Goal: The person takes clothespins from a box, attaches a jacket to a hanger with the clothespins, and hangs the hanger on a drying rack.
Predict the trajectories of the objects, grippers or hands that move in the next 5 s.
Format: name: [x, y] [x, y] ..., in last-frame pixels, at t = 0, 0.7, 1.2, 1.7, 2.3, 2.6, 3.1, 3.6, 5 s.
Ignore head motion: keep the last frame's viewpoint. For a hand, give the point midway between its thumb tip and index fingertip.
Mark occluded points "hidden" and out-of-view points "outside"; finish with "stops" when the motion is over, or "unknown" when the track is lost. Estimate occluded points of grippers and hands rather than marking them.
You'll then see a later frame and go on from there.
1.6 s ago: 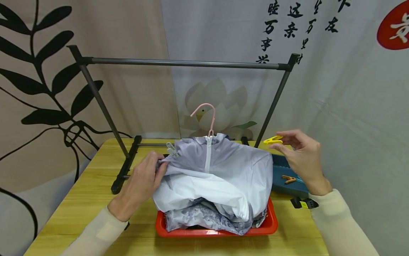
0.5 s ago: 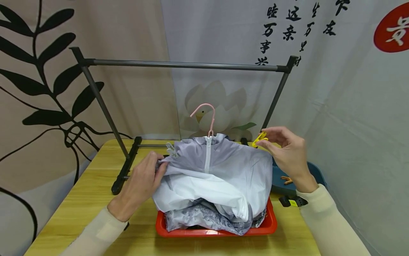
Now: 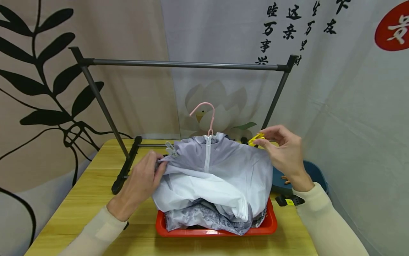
yellow clothespin: [256, 140] [252, 144] [248, 147] [248, 147] [252, 148] [252, 146] [254, 146] [255, 146] [254, 150]
right hand: [256, 138] [252, 141] [248, 143] [247, 144] [250, 144] [250, 142] [251, 141] [252, 147] [250, 160]

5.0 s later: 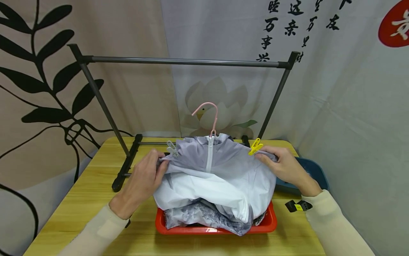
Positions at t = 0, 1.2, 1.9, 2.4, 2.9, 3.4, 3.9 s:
yellow clothespin: [256, 147] [257, 147] [260, 145] [263, 144] [266, 143] [269, 143] [270, 143]
left hand: [162, 162] [161, 160] [148, 158] [142, 166] [153, 179] [160, 191] [161, 194]
right hand: [252, 157] [254, 156] [256, 154] [259, 153] [262, 152] [266, 152] [267, 153]

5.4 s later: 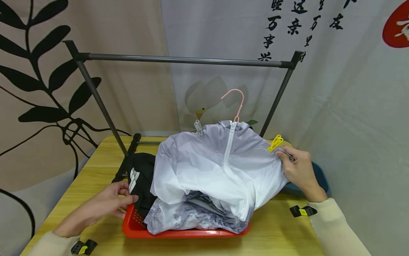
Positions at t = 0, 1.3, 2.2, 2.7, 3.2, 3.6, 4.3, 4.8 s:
red plastic basket: [188, 213] [168, 212] [171, 210] stops
black jacket on blue hanger: [142, 181] [132, 186] [139, 185] stops
left hand: [132, 196] [113, 195] [121, 176] [150, 182] [178, 199] [191, 206] [195, 202] [196, 201]

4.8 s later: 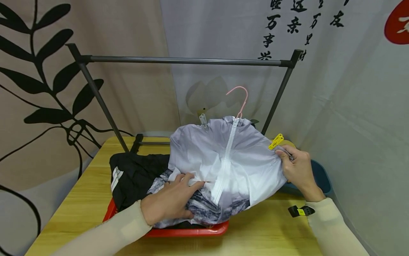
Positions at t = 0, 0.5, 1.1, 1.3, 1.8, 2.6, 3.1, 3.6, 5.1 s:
yellow clothespin: [276, 142] [275, 143] [275, 145] [276, 144] [278, 141] [288, 133] [296, 129] [296, 126] [299, 127]
grey-white jacket on pink hanger: [223, 168] [224, 169] [225, 169] [225, 167] [227, 157] [240, 148] [248, 144] [248, 139] [250, 140]
left hand: [197, 200] [194, 197] [192, 189] [191, 182] [187, 165] [209, 153] [219, 151] [224, 142] [209, 143]
right hand: [272, 151] [272, 152] [272, 154] [272, 154] [274, 150] [284, 142] [291, 138] stops

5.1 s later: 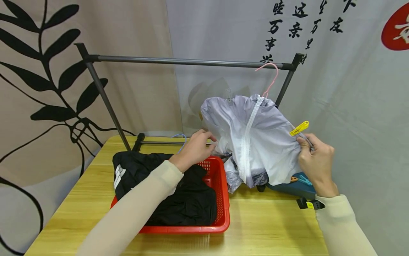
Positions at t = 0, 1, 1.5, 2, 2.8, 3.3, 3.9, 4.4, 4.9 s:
yellow clothespin: [299, 129] [295, 130] [295, 130] [295, 130] [295, 126] [294, 115] [282, 106] [272, 109] [271, 117]
grey-white jacket on pink hanger: [251, 141] [248, 142] [247, 142] [247, 143] [247, 140] [245, 132] [238, 125] [234, 129] [235, 135]
left hand: [211, 143] [136, 108] [106, 99] [101, 94] stops
right hand: [294, 137] [291, 139] [291, 139] [291, 139] [290, 136] [289, 124] [278, 115] [269, 118] [268, 126]

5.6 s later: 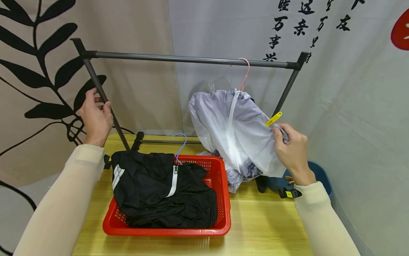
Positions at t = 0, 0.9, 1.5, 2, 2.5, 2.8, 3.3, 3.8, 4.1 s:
left hand: [99, 95] [98, 94] [105, 106] [138, 141] [142, 156] [142, 159] [140, 158] [139, 155] [139, 153]
right hand: [271, 127] [274, 132] [258, 144] [241, 157] [225, 166] [218, 168] [209, 171] [201, 175] [199, 176]

